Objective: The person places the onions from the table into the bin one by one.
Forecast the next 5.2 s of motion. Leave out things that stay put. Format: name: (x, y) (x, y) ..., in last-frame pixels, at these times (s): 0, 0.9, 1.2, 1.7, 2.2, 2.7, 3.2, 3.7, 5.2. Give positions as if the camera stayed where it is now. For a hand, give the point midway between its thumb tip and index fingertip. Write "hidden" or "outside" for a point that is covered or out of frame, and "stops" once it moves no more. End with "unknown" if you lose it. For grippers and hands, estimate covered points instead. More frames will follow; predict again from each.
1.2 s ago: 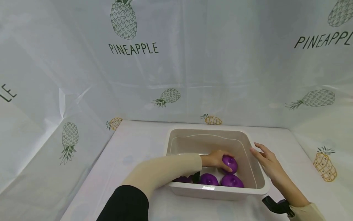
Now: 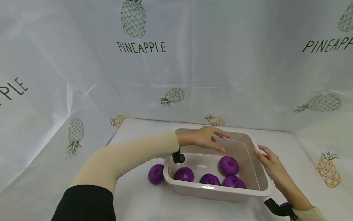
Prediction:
purple onion: (156, 174) (156, 174) (156, 174) (156, 174) (156, 174) (156, 174) (156, 174) (152, 170) (169, 134)
left hand: (230, 145) (171, 131) (159, 140) (154, 161) (157, 171) (159, 174) (159, 176) (153, 173) (171, 135)

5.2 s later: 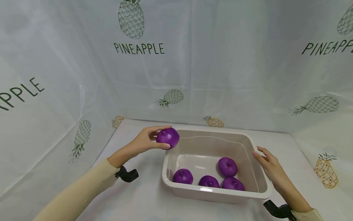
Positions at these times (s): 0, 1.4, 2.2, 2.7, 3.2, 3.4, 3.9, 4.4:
purple onion: (168, 138) (211, 146) (210, 157) (210, 160) (209, 161) (209, 162) (210, 163) (204, 163)
left hand: (170, 138) (218, 147) (216, 161) (216, 165) (216, 166) (216, 167) (217, 167) (213, 161)

